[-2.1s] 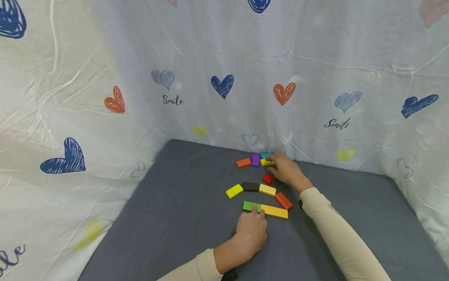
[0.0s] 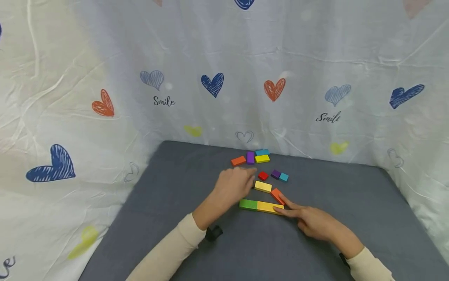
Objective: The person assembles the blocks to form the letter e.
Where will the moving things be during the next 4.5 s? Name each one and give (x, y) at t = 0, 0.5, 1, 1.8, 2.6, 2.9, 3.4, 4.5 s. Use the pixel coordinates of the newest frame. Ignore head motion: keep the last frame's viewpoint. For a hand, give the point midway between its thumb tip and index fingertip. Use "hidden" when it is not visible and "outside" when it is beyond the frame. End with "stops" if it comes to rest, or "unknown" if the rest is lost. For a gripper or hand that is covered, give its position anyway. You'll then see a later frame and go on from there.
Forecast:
orange rectangular block: (239, 161) (240, 161) (237, 162) (217, 198) (221, 224) (223, 217) (225, 208) (228, 204)
left hand: (254, 175) (238, 162) (234, 164) (219, 200) (221, 247) (222, 238) (224, 226) (226, 221)

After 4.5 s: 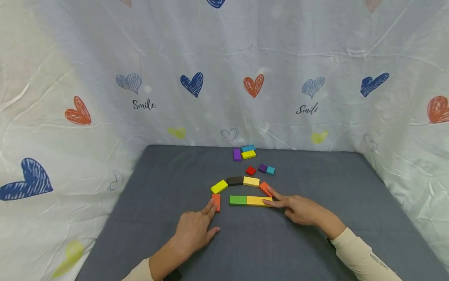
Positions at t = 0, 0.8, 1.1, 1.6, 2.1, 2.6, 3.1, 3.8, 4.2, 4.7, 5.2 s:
small red square block: (250, 171) (250, 171) (250, 171) (250, 171) (253, 171) (251, 170) (237, 171) (225, 198) stops
left hand: (216, 219) (223, 202) (237, 182) (251, 168) (252, 171) (250, 171) (235, 175) (225, 199) stops

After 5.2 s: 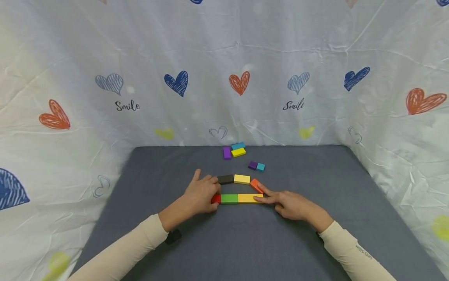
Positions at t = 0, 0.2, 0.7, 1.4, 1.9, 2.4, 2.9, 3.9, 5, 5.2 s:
purple rectangular block: (227, 153) (227, 153) (227, 153) (229, 153) (229, 154) (213, 153) (204, 173) (209, 253) (209, 226) (209, 223)
left hand: (216, 200) (217, 194) (223, 165) (228, 151) (227, 155) (213, 154) (204, 175) (210, 262) (207, 243) (207, 240)

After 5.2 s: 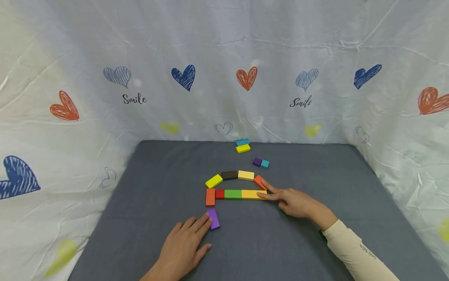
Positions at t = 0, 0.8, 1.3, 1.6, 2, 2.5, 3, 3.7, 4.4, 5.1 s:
yellow rectangular block: (243, 148) (243, 148) (243, 148) (243, 148) (243, 148) (243, 148) (243, 148) (246, 149) (231, 151) (235, 179)
left hand: (211, 235) (211, 232) (210, 224) (206, 196) (221, 172) (241, 150) (243, 146) (240, 149) (225, 153) (228, 180)

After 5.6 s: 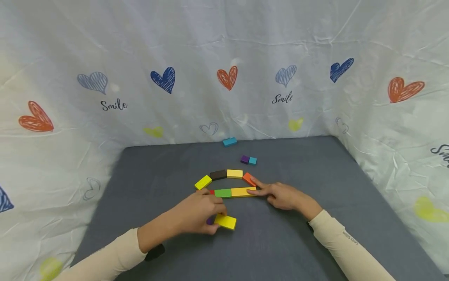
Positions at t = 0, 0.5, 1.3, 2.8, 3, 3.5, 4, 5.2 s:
yellow rectangular block: (225, 222) (223, 238) (221, 232) (225, 232) stops
light blue rectangular block: (229, 141) (229, 141) (229, 141) (229, 141) (229, 141) (229, 141) (233, 141) (173, 166)
left hand: (221, 221) (219, 238) (216, 233) (221, 183) (224, 152) (227, 142) (230, 147) (170, 166)

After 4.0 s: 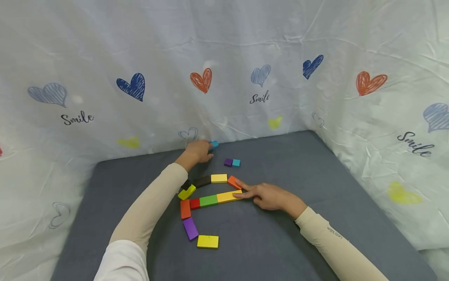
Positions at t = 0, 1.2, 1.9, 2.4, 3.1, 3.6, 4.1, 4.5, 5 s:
light blue rectangular block: (213, 145) (151, 177) (178, 206) (202, 225) (226, 237) stops
left hand: (211, 151) (148, 177) (177, 207) (202, 227) (226, 236) stops

